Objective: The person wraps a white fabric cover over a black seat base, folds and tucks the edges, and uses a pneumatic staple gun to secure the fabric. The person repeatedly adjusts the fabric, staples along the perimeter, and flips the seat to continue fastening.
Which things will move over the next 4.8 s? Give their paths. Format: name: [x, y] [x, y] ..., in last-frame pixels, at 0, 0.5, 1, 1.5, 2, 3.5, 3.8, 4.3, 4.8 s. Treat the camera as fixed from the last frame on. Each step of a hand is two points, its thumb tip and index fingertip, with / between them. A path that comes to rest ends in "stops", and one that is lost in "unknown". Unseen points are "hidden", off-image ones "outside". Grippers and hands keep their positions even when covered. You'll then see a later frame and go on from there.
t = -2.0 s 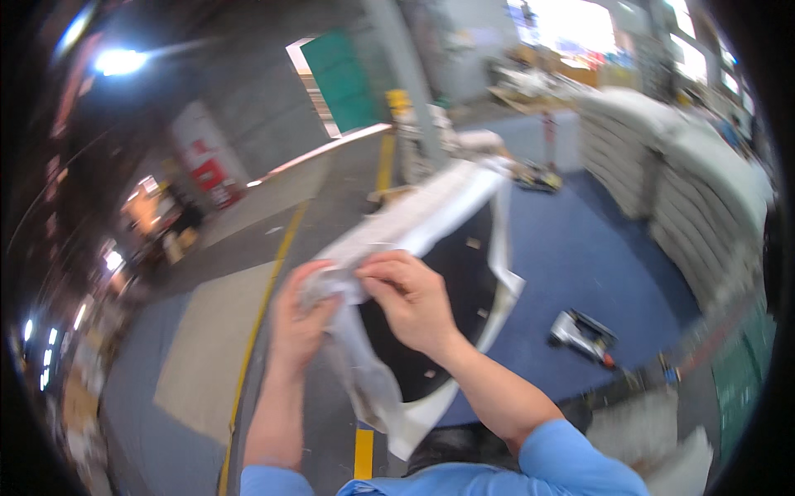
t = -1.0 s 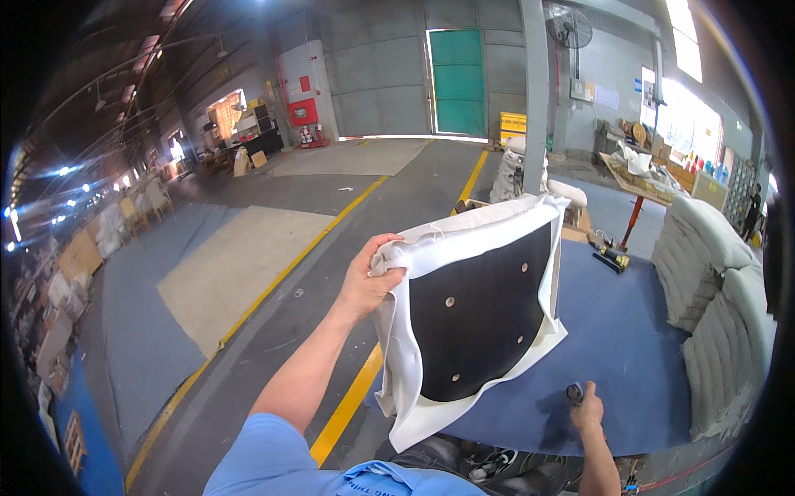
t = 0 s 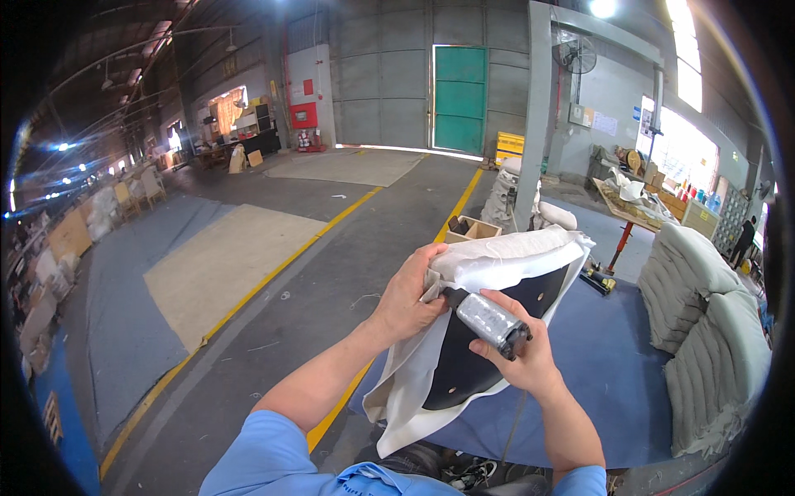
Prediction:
black seat with white fabric cover: [478, 320] [480, 320] [488, 322] [480, 327] [484, 335] [504, 339] [500, 339] [497, 338] [484, 335]
silver pneumatic staple gun: [489, 321] [485, 327] [511, 375] [569, 426] [623, 420] stops
left hand: [445, 300]/[444, 248] [444, 297]/[446, 249] [409, 313]/[405, 266] [362, 349]/[345, 302] [338, 363]/[336, 300] [541, 267]/[550, 262] [536, 280]/[547, 268] [540, 266]/[534, 196] [528, 268]/[512, 206]
right hand: [471, 348]/[482, 293] [466, 345]/[486, 295] [498, 391]/[499, 341] [547, 421]/[554, 396] [545, 273]/[564, 240] [528, 285]/[540, 263] [551, 280]/[544, 275] [547, 277]/[548, 282] [552, 335]/[553, 330]

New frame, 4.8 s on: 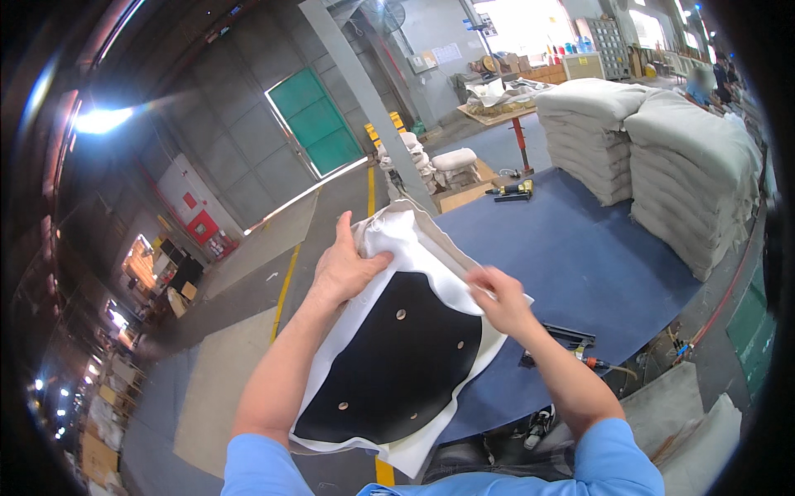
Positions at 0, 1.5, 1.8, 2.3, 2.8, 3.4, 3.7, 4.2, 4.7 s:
black seat with white fabric cover: [395, 341] [376, 353] [376, 359] [410, 375] [414, 370] [406, 370] [405, 365] [410, 347] [419, 348]
silver pneumatic staple gun: [566, 348] [421, 306] [581, 325] [600, 346] stops
left hand: [390, 258]/[344, 213] [365, 280]/[315, 232] [357, 300]/[306, 248] [423, 343]/[370, 255] [413, 307]/[393, 238] [390, 305]/[394, 279] [407, 290]/[404, 266] [408, 248]/[403, 236] [412, 245]/[415, 237]
right hand: [471, 291]/[471, 285] [434, 326]/[417, 269] [565, 328]/[549, 301] [535, 285]/[524, 251] [469, 258]/[450, 252] [449, 285]/[446, 273] [440, 286]/[440, 266] [442, 262]/[438, 251] [470, 243]/[450, 234]

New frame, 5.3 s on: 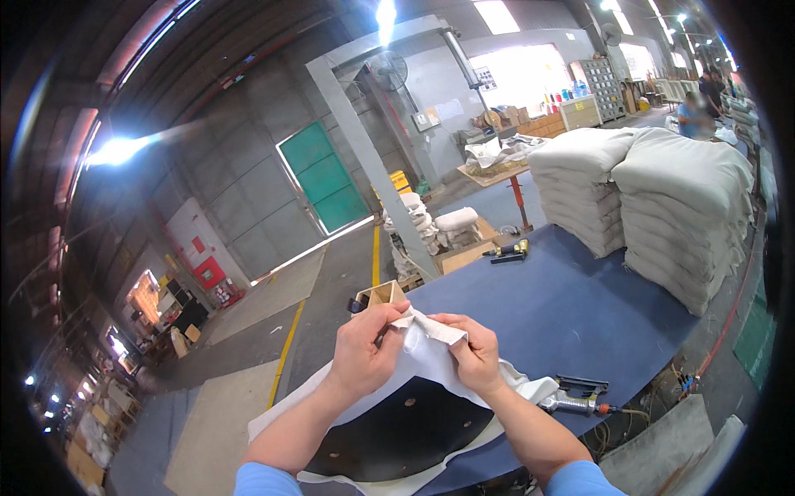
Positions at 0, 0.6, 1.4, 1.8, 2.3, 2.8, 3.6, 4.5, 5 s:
black seat with white fabric cover: [400, 407] [397, 404] [403, 400] [408, 400] [410, 398] [411, 397] [410, 400] [415, 400] [414, 408]
left hand: [395, 325]/[404, 317] [385, 306]/[395, 304] [381, 281]/[388, 286] [383, 281]/[391, 283] [415, 299]/[411, 288] [415, 292]/[415, 297] [418, 292]/[416, 296] [432, 320]/[442, 305] [422, 366]/[428, 350]
right hand: [445, 334]/[435, 323] [419, 277]/[418, 293] [421, 304]/[415, 293] [421, 306]/[417, 295] [428, 297]/[421, 289] [433, 290]/[432, 284] [434, 293]/[432, 286] [470, 315]/[459, 303] [450, 354]/[442, 341]

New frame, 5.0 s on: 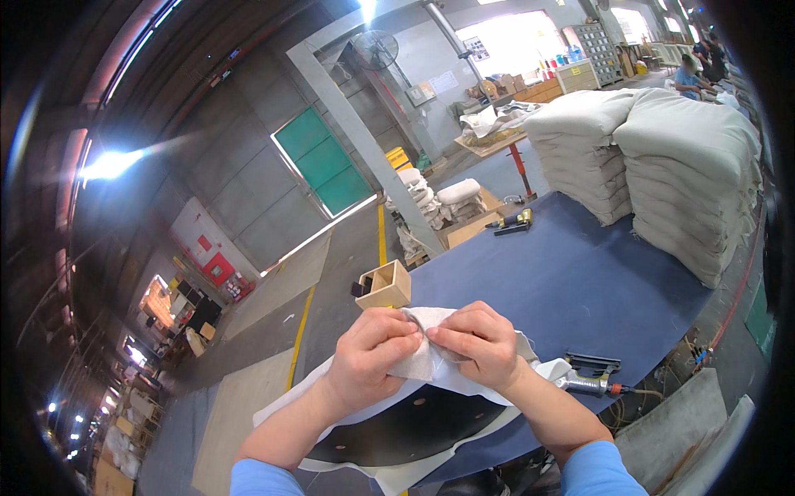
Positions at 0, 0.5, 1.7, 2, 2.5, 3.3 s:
left hand: [416, 357]/[419, 341] [414, 377]/[416, 364] [402, 347]/[395, 332] [408, 350]/[402, 333] [403, 360]/[396, 337] [388, 363]/[384, 341]
right hand: [447, 343]/[434, 331] [442, 360]/[433, 348] [429, 336]/[421, 319] [430, 342]/[423, 325] [426, 353]/[416, 333] [415, 356]/[397, 334]

